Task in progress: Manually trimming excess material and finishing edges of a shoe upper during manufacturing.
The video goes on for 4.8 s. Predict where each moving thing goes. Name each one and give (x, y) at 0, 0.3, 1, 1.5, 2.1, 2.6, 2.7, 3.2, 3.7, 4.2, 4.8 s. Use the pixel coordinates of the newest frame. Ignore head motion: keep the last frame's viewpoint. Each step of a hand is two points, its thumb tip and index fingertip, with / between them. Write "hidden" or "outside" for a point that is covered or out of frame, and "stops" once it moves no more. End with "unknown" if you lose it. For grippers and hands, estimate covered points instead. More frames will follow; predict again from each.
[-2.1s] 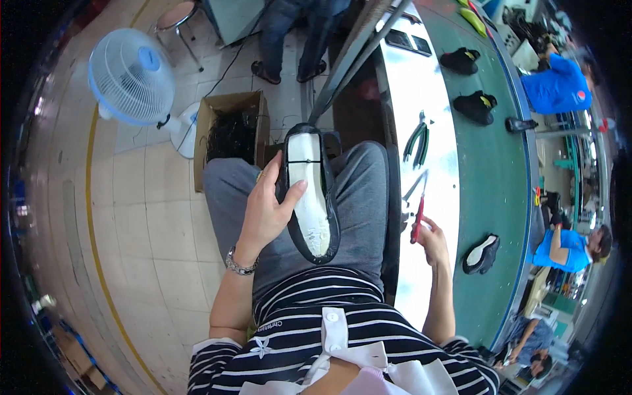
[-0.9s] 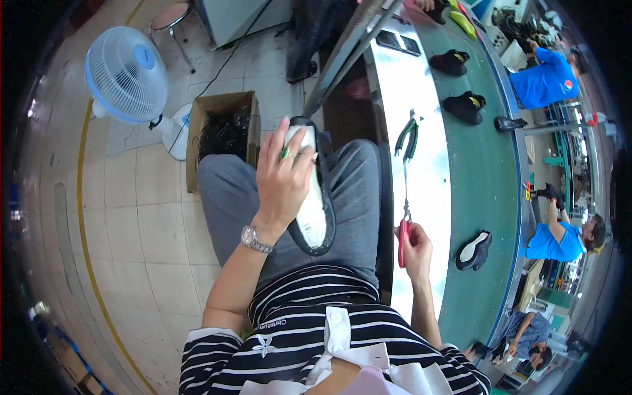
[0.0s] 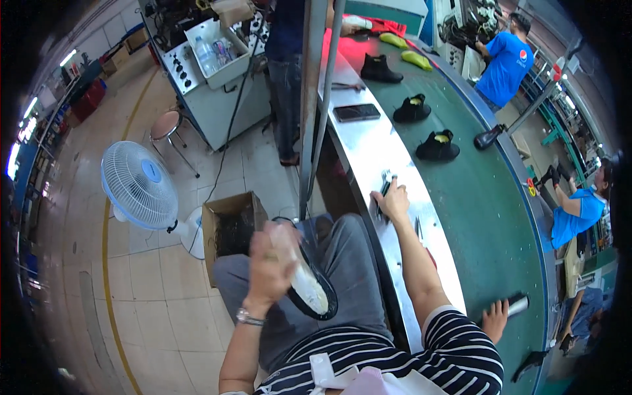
black ankle boot with white insole: (302, 272) (324, 217) (320, 209) (320, 219) (320, 217) (316, 216) (316, 217) (318, 213) (314, 214) (317, 209) (304, 209)
green-handled lasting pliers: (384, 192) (387, 193) (357, 209) (346, 209) (343, 196) (333, 193) (331, 196) (313, 190) (303, 197) (293, 201) (279, 205)
left hand: (294, 260)/(287, 234) (336, 219)/(325, 197) (335, 220)/(324, 199) (331, 235)/(324, 202) (332, 230)/(322, 199) (331, 229)/(322, 198) (330, 229)/(322, 199) (329, 226)/(323, 204) (304, 227)/(298, 199) (306, 228)/(301, 205) (295, 234)/(273, 192)
right hand: (374, 193)/(397, 181) (389, 186)/(383, 191) (355, 210)/(344, 194) (368, 224)/(357, 201) (355, 207)/(352, 183) (350, 207)/(350, 176) (352, 211)/(348, 179) (344, 205)/(342, 171) (341, 216)/(328, 179) (329, 222)/(318, 184) (314, 222)/(301, 188)

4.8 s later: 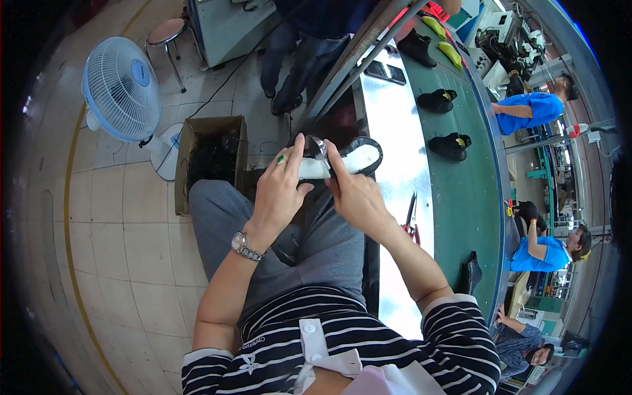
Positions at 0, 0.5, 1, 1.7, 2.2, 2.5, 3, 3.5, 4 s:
black ankle boot with white insole: (328, 164) (326, 176) (274, 198) (299, 216) (299, 217) (297, 215) (293, 215) (298, 211) (299, 205)
green-handled lasting pliers: (325, 158) (355, 139) (330, 215) (302, 220) (273, 159) (285, 168) (270, 191) (279, 193) (260, 226)
left hand: (307, 187)/(300, 136) (301, 193)/(289, 130) (247, 194)/(239, 195) (266, 205)/(279, 192) (286, 194)/(280, 173) (287, 196)/(280, 174) (288, 213)/(274, 183) (273, 212)/(275, 193) (288, 238)/(287, 208)
right hand: (333, 180)/(332, 141) (357, 161)/(357, 124) (336, 229)/(330, 196) (323, 240)/(291, 206) (303, 177)/(269, 131) (307, 187)/(277, 154) (306, 202)/(269, 171) (314, 213)/(282, 180) (298, 233)/(257, 207)

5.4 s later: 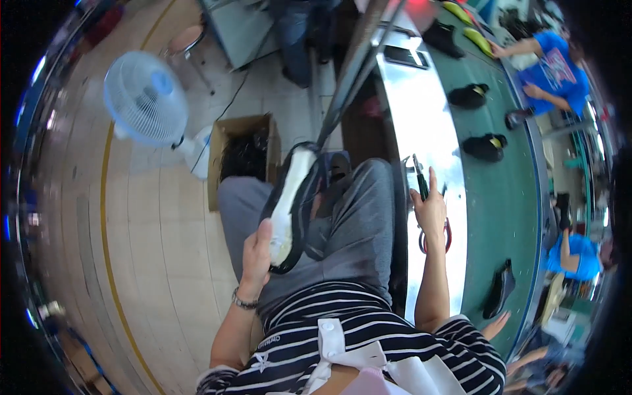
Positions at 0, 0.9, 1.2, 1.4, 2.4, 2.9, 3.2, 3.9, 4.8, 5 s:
black ankle boot with white insole: (292, 205) (490, 232) (494, 251) stops
black ankle boot with white insole: (485, 147) (485, 147) (485, 147) (485, 144) (318, 211) (290, 223) (309, 210) (323, 205) stops
green-handled lasting pliers: (421, 181) (431, 179) (431, 179) (431, 179) (430, 174) (429, 172) (418, 177) (344, 171) (326, 153) (322, 127)
left hand: (264, 222)/(284, 228) (368, 248)/(354, 244) (350, 247)/(340, 245) (358, 252)/(351, 245) (322, 265)/(304, 196) (279, 212)/(288, 209) (309, 185)/(304, 173) (307, 152)/(312, 140) (308, 157)/(309, 142) (308, 153)/(311, 135)
right hand: (415, 192)/(432, 171) (495, 238)/(498, 236) (500, 195)/(504, 189) (479, 138)/(488, 141) (394, 154)/(404, 143) (425, 180)/(436, 168) (418, 182)/(422, 162) (348, 189)/(343, 152) (349, 175)/(328, 138) (340, 156)/(330, 108)

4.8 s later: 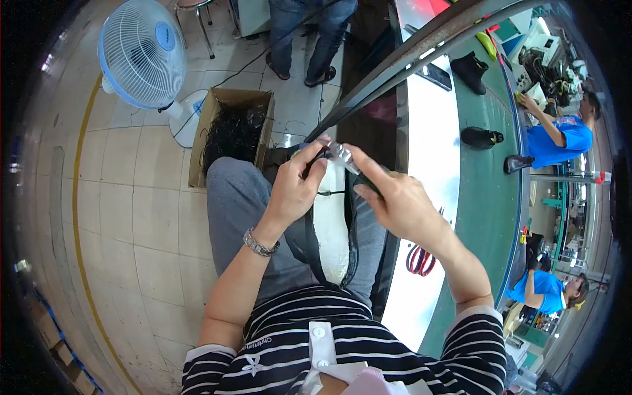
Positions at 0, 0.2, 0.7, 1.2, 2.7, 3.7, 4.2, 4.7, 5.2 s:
black ankle boot with white insole: (330, 217) (332, 214) (326, 212) (324, 212) (326, 214) (319, 211) (362, 155) (362, 154) (373, 166)
red-handled scissors: (423, 255) (423, 255) (423, 255) (423, 255) (361, 260) (431, 262) stops
green-handled lasting pliers: (353, 168) (366, 146) (357, 156) (423, 168) (423, 196) (423, 196) (428, 209) (428, 185) (418, 185)
left hand: (324, 162)/(326, 143) (326, 158)/(331, 137) (328, 168)/(326, 135) (310, 148)/(303, 127) (317, 179)/(313, 177) (293, 158)/(278, 119) (392, 151)/(387, 130) (389, 146)/(376, 141) (375, 189)/(386, 152)
right hand: (366, 193)/(354, 149) (366, 175)/(376, 124) (364, 178)/(357, 126) (411, 181)/(432, 156) (349, 268)/(352, 282) (422, 187)/(440, 184) (429, 196)/(423, 190) (414, 179)/(407, 148) (407, 199)/(413, 170)

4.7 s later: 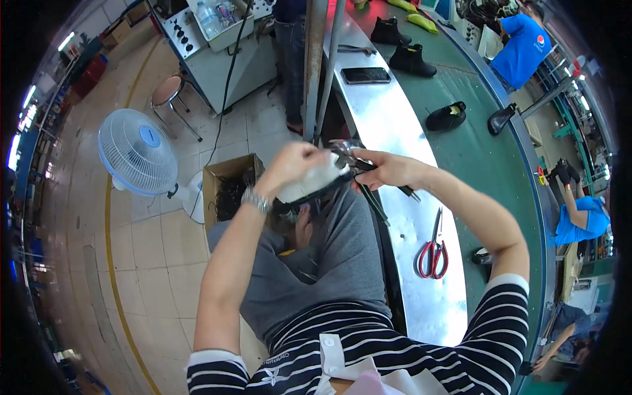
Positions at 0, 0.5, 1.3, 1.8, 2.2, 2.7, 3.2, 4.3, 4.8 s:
black ankle boot with white insole: (314, 178) (326, 184) (324, 178) (320, 182) (319, 182) (320, 181) (317, 175) (290, 231) (289, 234)
green-handled lasting pliers: (365, 176) (352, 179) (364, 154) (344, 161) (332, 149) (319, 158) (302, 168) (335, 216) (270, 234)
left hand: (327, 160)/(320, 161) (334, 202)/(324, 166) (333, 196)/(325, 165) (334, 195)/(322, 166) (336, 193)/(325, 170) (306, 195)/(295, 163) (303, 194)/(296, 171) (293, 241)/(262, 213) (270, 241)/(265, 243)
right hand: (358, 177)/(345, 153) (363, 198)/(356, 170) (358, 170)/(354, 142) (355, 171)/(346, 136) (347, 169)/(343, 131) (343, 181)/(327, 145) (327, 187)/(314, 150) (343, 222)/(337, 199) (306, 243)/(282, 219)

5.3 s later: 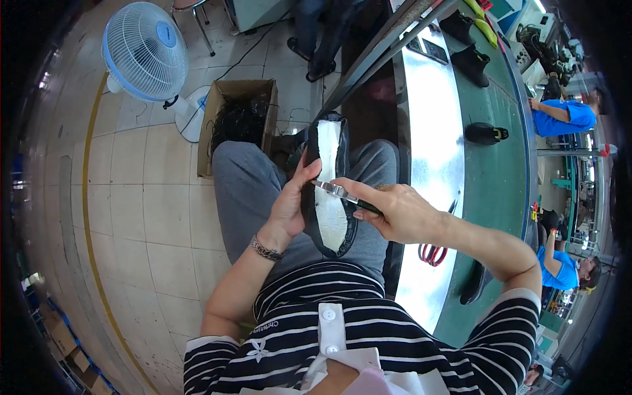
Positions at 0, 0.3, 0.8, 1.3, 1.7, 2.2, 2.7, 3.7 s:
green-handled lasting pliers: (351, 198) (323, 131) (316, 136) (321, 168) (305, 172) (310, 197) (294, 264) (423, 197)
left hand: (315, 163)/(322, 148) (326, 163)/(327, 142) (322, 166)/(319, 145) (319, 187)/(321, 157) (308, 188)/(315, 171) (320, 226)/(319, 191) (303, 238)/(314, 204) (341, 209)/(322, 143)
right hand: (360, 216)/(335, 179) (344, 157)/(312, 98) (351, 156)/(320, 122) (335, 181)/(311, 139) (341, 193)/(309, 155) (346, 216)/(309, 178) (329, 259)/(285, 247) (423, 208)/(431, 187)

